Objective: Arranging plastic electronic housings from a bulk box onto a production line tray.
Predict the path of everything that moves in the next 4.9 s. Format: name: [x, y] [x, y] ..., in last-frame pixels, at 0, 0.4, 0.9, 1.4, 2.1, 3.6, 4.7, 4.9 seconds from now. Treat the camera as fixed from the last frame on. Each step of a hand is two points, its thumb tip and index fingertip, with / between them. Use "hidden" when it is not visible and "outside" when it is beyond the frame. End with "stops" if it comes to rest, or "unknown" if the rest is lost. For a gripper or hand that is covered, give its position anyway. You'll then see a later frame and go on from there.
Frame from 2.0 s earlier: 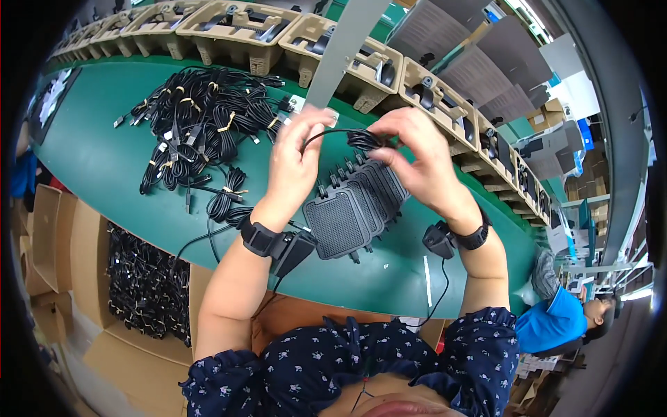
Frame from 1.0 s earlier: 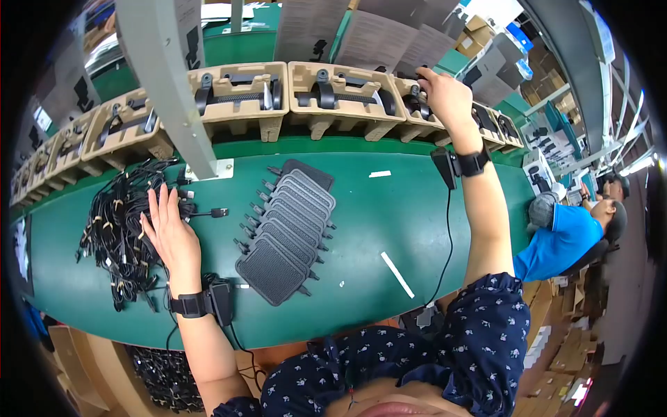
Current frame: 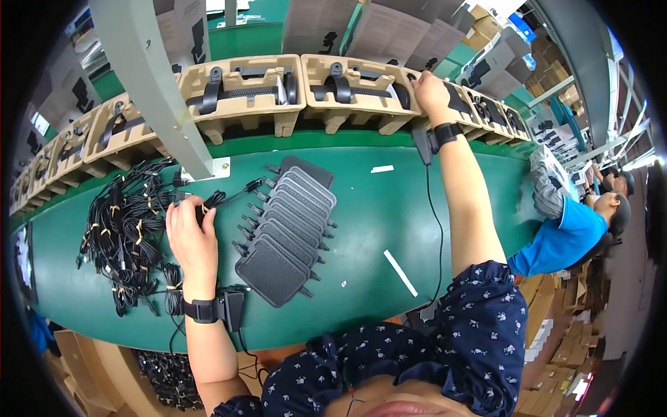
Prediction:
coiled black USB cable: [211, 203] [217, 209] [215, 184] [211, 192] [234, 219] [358, 77] hidden hidden
left hand: [209, 212]/[198, 203] [209, 220]/[203, 202] [206, 214]/[191, 188] [228, 204]/[206, 174] [242, 216]/[227, 209] [225, 213]/[217, 198] [205, 210]/[201, 192] [220, 212]/[218, 193]
right hand: [411, 81]/[421, 79] [407, 75]/[414, 76] [229, 188]/[211, 174] [224, 185]/[211, 171] [244, 243]/[216, 193] [366, 71]/[363, 65] [381, 82]/[379, 76] [371, 73]/[371, 70]

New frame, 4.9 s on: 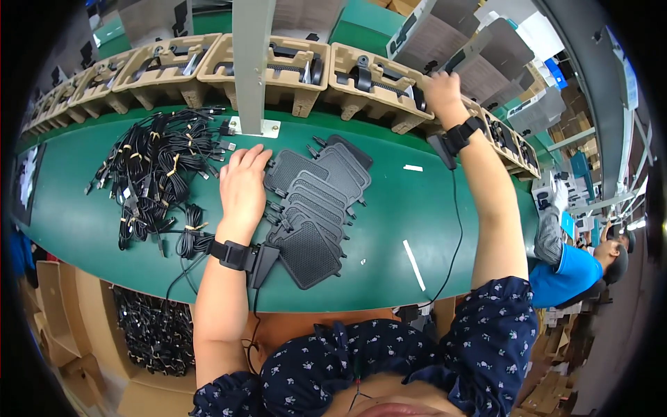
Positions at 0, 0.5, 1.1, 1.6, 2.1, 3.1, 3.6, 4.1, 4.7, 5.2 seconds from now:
flat black textured plastic plate: [291, 171] [301, 133] [504, 112] [491, 113] [476, 121] [481, 120] [487, 119] hidden hidden hidden
flat black textured plastic plate: [308, 255] [308, 255] [308, 255] [308, 255] [308, 255] [302, 252] [357, 164] [448, 94] hidden hidden
left hand: [262, 174]/[267, 156] [264, 154]/[268, 151] [278, 170]/[282, 169] [275, 168]/[280, 169] [276, 170]/[279, 169] [264, 153]/[264, 146] [270, 169]/[273, 164] [272, 172]/[274, 170] [284, 167]/[281, 163] [306, 175]/[299, 170]
right hand: [430, 87]/[429, 85] [316, 140]/[311, 107] [522, 112]/[520, 107] [506, 103]/[505, 100] [478, 116]/[478, 106] [333, 281]/[296, 262] [411, 156]/[387, 142] [460, 81]/[454, 68] [284, 139]/[272, 130] [219, 236]/[223, 215]

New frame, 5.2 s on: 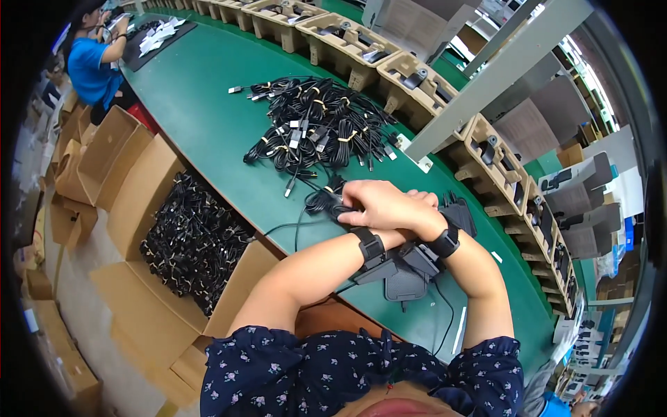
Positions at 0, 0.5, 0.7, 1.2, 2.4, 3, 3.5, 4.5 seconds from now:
coiled black USB cable: [342, 212] [455, 150] [475, 162] [457, 193] hidden [543, 211] hidden hidden
left hand: [436, 217]/[433, 208] [438, 209]/[441, 188] [435, 177]/[438, 166] [424, 172]/[425, 153] [421, 194]/[425, 185] [406, 187]/[409, 179] [412, 193]/[415, 185] [404, 182]/[405, 176]
right hand: [347, 216]/[360, 201] [459, 134]/[451, 137] [480, 146]/[470, 144] [463, 198]/[461, 186] [500, 223]/[513, 204] [546, 200]/[546, 205] [539, 200]/[545, 202] [540, 202]/[541, 207]

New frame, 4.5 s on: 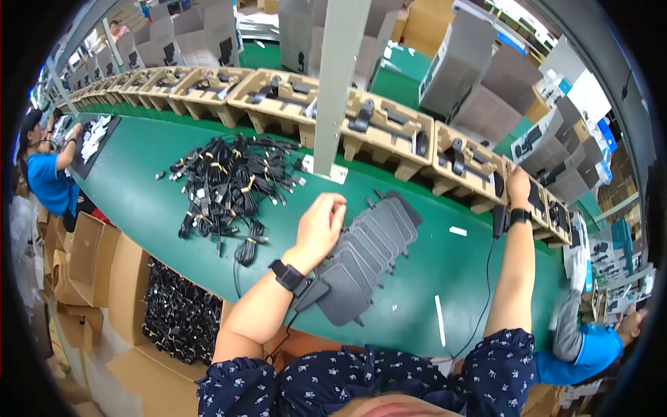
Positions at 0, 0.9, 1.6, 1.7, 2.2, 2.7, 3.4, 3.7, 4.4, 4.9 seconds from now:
coiled black USB cable: [250, 242] [250, 242] [250, 242] [250, 242] [250, 242] [250, 242] [270, 235] [316, 170] [340, 179] [357, 237]
flat black textured plastic plate: [402, 211] [401, 205] [512, 163] [505, 165] [497, 167] [502, 174] stops
left hand: [346, 209]/[345, 202] [347, 211]/[343, 208] [343, 209]/[341, 207] [342, 210]/[340, 207] [347, 209]/[345, 209] [349, 214]/[346, 206] [358, 209]/[356, 194] [354, 214]/[361, 199] [335, 194]/[354, 209] [345, 219]/[348, 227]
right hand: [511, 166]/[515, 170] [408, 199]/[416, 193] [519, 160]/[524, 161] [519, 161]/[523, 162] [501, 164]/[508, 158] [275, 235]/[255, 226] [292, 226]/[279, 217] [335, 176]/[330, 161] [341, 203]/[338, 167] [366, 247]/[356, 216]

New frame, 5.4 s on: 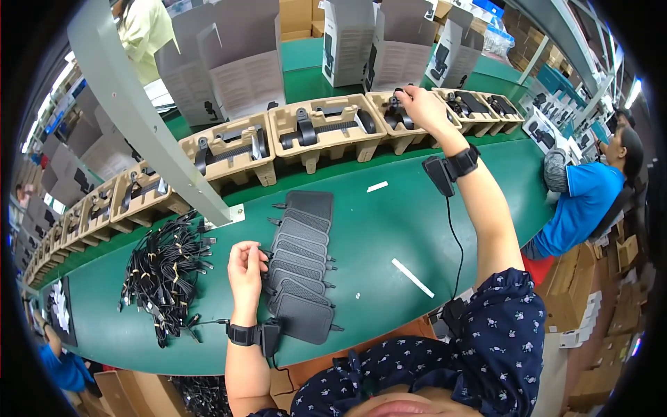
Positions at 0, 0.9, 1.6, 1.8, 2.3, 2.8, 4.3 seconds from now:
flat black textured plastic plate: [310, 205] [310, 205] [310, 205] [296, 209] [292, 212] [315, 191] [376, 103]
left hand: [255, 245]/[258, 245] [255, 253]/[253, 247] [258, 249]/[255, 244] [261, 248]/[257, 243] [266, 242]/[264, 240] [265, 241]/[263, 238] [243, 249]/[244, 245]
right hand: [400, 93]/[404, 93] [386, 103]/[392, 101] [309, 197]/[306, 163] [307, 214]/[312, 189] [314, 209]/[316, 192] [340, 185]/[340, 170] [388, 82]/[392, 83]

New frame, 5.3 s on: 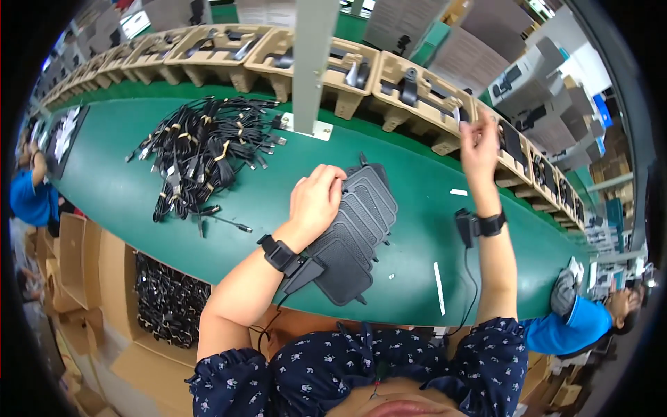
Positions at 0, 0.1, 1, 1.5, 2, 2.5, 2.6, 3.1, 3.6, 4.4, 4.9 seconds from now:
coiled black USB cable: hidden hidden [291, 129] [371, 142] [327, 198] [487, 119] [510, 128] hidden hidden hidden hidden
flat black textured plastic plate: [373, 190] [373, 190] [373, 190] [373, 190] [373, 190] [373, 190] [373, 190] [373, 190] [373, 190] [373, 190] [416, 120]
left hand: [340, 181]/[342, 178] [343, 181]/[344, 179] [343, 179]/[334, 154] [323, 156]/[296, 131] [329, 172]/[344, 180] [318, 171]/[316, 153] [316, 168]/[312, 149] [305, 163]/[304, 149] [301, 161]/[303, 154] [313, 160]/[315, 157] [312, 163]/[314, 158]
right hand: [464, 126]/[478, 110] [404, 130]/[410, 106] [288, 139]/[286, 132] [374, 136]/[365, 142] [332, 179]/[324, 143] [491, 122]/[496, 109] [515, 121]/[517, 118] [499, 115]/[504, 122] [492, 119]/[501, 123] [375, 168]/[384, 165] [435, 126]/[443, 130]

